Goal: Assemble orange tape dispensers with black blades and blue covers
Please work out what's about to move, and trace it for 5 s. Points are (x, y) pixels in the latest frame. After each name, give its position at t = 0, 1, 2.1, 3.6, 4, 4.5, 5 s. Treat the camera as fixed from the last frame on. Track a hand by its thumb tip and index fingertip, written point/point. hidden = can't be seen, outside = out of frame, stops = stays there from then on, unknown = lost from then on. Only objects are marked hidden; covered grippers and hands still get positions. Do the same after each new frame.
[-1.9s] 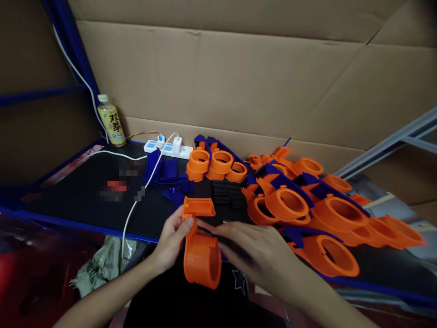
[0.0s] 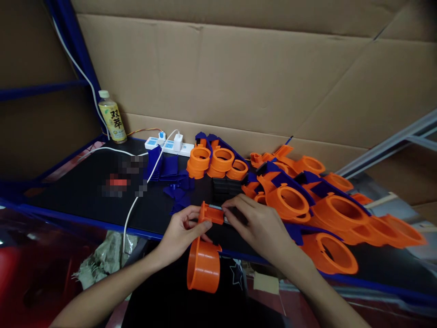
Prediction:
orange tape dispenser body: (203, 251) (202, 249) (205, 250) (193, 258) (194, 257) (195, 257) (196, 253)
serrated metal blade: (215, 208) (208, 203) (203, 201) (208, 204) (208, 205) (208, 204) (203, 200)
left hand: (211, 221)/(211, 213) (204, 211)/(206, 209) (207, 216)/(204, 209) (200, 217)/(204, 212) (199, 217)/(204, 213) (201, 218)/(204, 213) (198, 213)/(200, 208)
right hand: (227, 208)/(225, 208) (224, 202)/(216, 197) (214, 214)/(205, 208) (185, 173)/(183, 173) (187, 177)/(184, 177) (182, 178)/(184, 177) (195, 175)/(193, 173)

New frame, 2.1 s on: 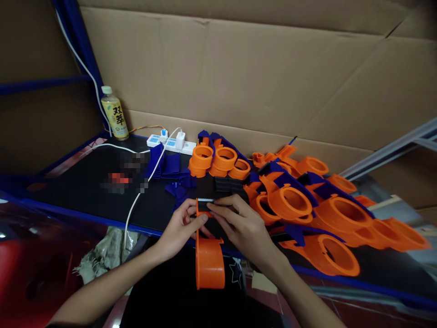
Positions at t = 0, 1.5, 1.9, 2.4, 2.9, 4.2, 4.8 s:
orange tape dispenser body: (208, 249) (196, 256) (196, 256) (197, 256) (199, 251) (198, 251) (194, 253)
small blue end cap: hidden hidden hidden hidden (200, 181) (215, 210) (211, 215)
left hand: (210, 215)/(206, 208) (202, 215)/(207, 210) (202, 215)/(207, 211) (204, 216)/(207, 211) (201, 212)/(203, 206) (200, 209)/(198, 204) (205, 215)/(201, 208)
right hand: (217, 213)/(208, 207) (188, 171)/(185, 171) (189, 175)/(186, 175) (185, 177)/(187, 175) (198, 174)/(195, 171) (214, 218)/(212, 197) (212, 221)/(209, 200)

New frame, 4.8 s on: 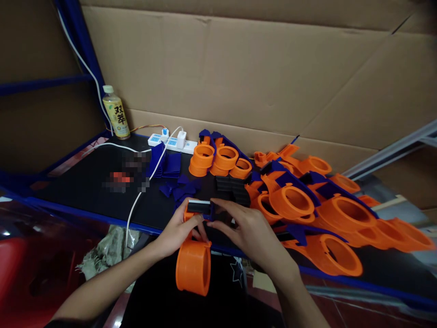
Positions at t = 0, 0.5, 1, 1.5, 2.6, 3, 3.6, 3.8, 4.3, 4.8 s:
orange tape dispenser body: (195, 251) (196, 254) (194, 255) (186, 248) (182, 248) (186, 244) (180, 259) (175, 262) (184, 277) (179, 247)
serrated metal blade: (200, 201) (200, 203) (201, 204) (193, 199) (150, 194) (150, 194) (150, 194) (149, 191) (149, 194) (205, 192)
black plastic blade insert: (199, 208) (199, 210) (199, 211) (191, 205) hidden hidden (189, 226) (188, 226) (193, 228) (190, 210)
small blue end cap: (211, 213) (211, 215) (211, 218) (204, 211) (175, 214) (182, 208) (192, 243) (189, 242) (196, 248) (198, 225)
left hand: (205, 214)/(202, 207) (206, 215)/(203, 206) (206, 222)/(207, 201) (198, 216)/(189, 187) (188, 212)/(196, 199) (195, 205)/(189, 194) (211, 252)/(205, 217) (208, 253)/(203, 219) (200, 263)/(209, 215) (205, 238)/(201, 193)
right hand: (212, 219)/(209, 199) (215, 221)/(212, 201) (215, 224)/(211, 206) (204, 218)/(204, 200) (166, 172)/(164, 174) (191, 214)/(179, 185) (157, 190)/(159, 189) (149, 194)/(154, 189) (153, 196)/(155, 193) (202, 189)/(202, 188)

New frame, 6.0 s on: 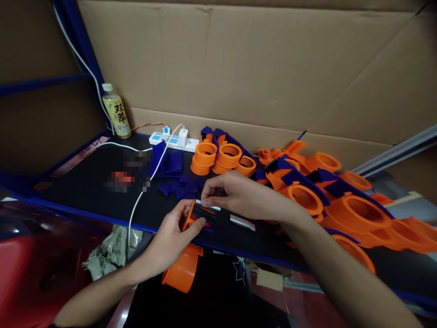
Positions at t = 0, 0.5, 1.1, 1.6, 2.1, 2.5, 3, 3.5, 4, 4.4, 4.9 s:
orange tape dispenser body: (186, 253) (186, 251) (185, 252) (174, 242) (176, 246) (175, 249) (191, 224) (197, 230) (198, 233) stops
serrated metal blade: (208, 205) (210, 208) (206, 209) (188, 194) (184, 197) (180, 194) hidden hidden hidden hidden hidden
black plastic blade insert: (204, 213) (206, 215) (206, 217) (185, 201) (180, 204) (175, 200) hidden hidden hidden hidden hidden
small blue end cap: hidden hidden hidden (193, 209) (192, 211) (187, 209) (182, 191) (186, 203) (184, 205) (186, 205) (187, 207)
long blue cover: hidden hidden (173, 161) (173, 161) (173, 161) (174, 158) (202, 183) (210, 201) (207, 211) (207, 212) (209, 216)
left hand: (205, 218)/(204, 206) (206, 218)/(204, 204) (207, 218)/(206, 205) (182, 198)/(189, 189) (197, 218)/(192, 192) (188, 215)/(185, 183) (184, 196)/(182, 178) (188, 205)/(187, 179) (185, 208)/(186, 179) (190, 210)/(186, 179) (193, 211)/(186, 179)
right hand: (205, 201)/(206, 206) (205, 204)/(207, 209) (201, 207)/(206, 210) (183, 166)/(188, 178) (180, 161)/(182, 153) (187, 157)/(184, 150) (223, 190)/(219, 185) (218, 220)/(226, 214) (213, 231)/(209, 209) (214, 232)/(210, 210) (215, 234)/(213, 213)

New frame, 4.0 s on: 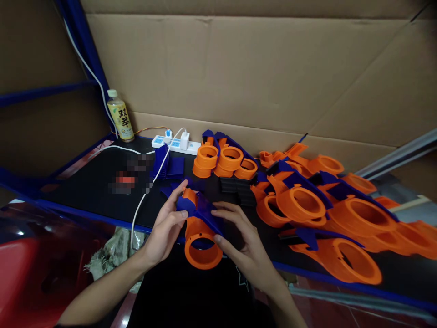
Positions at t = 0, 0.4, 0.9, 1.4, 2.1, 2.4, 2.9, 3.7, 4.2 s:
orange tape dispenser body: (200, 235) (201, 234) (201, 234) (200, 238) (203, 248) (205, 251) (206, 247) (289, 158) (257, 147)
black plastic blade insert: hidden hidden hidden (185, 206) (191, 214) (193, 215) (193, 212) (260, 123) hidden
small blue end cap: (186, 207) (188, 207) (189, 210) (191, 222) (195, 235) (198, 236) (198, 229) (286, 112) (245, 130)
long blue cover: (208, 212) (209, 214) (210, 218) (212, 226) (218, 242) (221, 246) (221, 246) (301, 137) (258, 135)
left hand: (187, 210)/(188, 182) (192, 212)/(188, 182) (195, 213)/(188, 182) (209, 227)/(193, 183) (213, 248)/(202, 190) (213, 251)/(206, 194) (214, 236)/(201, 189) (196, 204)/(200, 189) (203, 206)/(210, 202)
right hand: (215, 233)/(211, 211) (215, 234)/(212, 212) (217, 236)/(215, 215) (217, 241)/(217, 222) (217, 222)/(212, 217) (218, 223)/(214, 218) (217, 222)/(211, 218) (270, 175)/(286, 131) (250, 155)/(246, 135)

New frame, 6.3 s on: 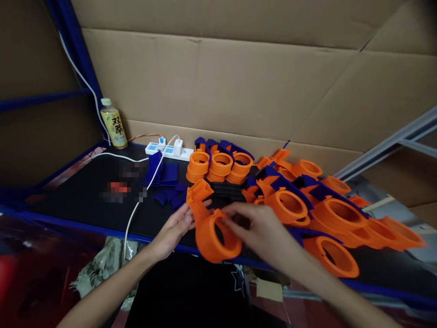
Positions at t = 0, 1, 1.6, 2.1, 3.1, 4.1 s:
orange tape dispenser body: (212, 225) (185, 242) (190, 245) (194, 258) stops
serrated metal blade: hidden (231, 225) (228, 223) (219, 215) (212, 217) (207, 209)
left hand: (192, 211)/(202, 198) (183, 199)/(192, 214) (189, 204)/(195, 212) (201, 218)/(204, 216) (205, 224)/(208, 220) (201, 216)/(205, 216)
right hand: (222, 215)/(218, 215) (237, 228)/(232, 226) (232, 224)/(237, 227) (222, 214)/(225, 218) (217, 216)/(224, 223) (223, 197)/(219, 192)

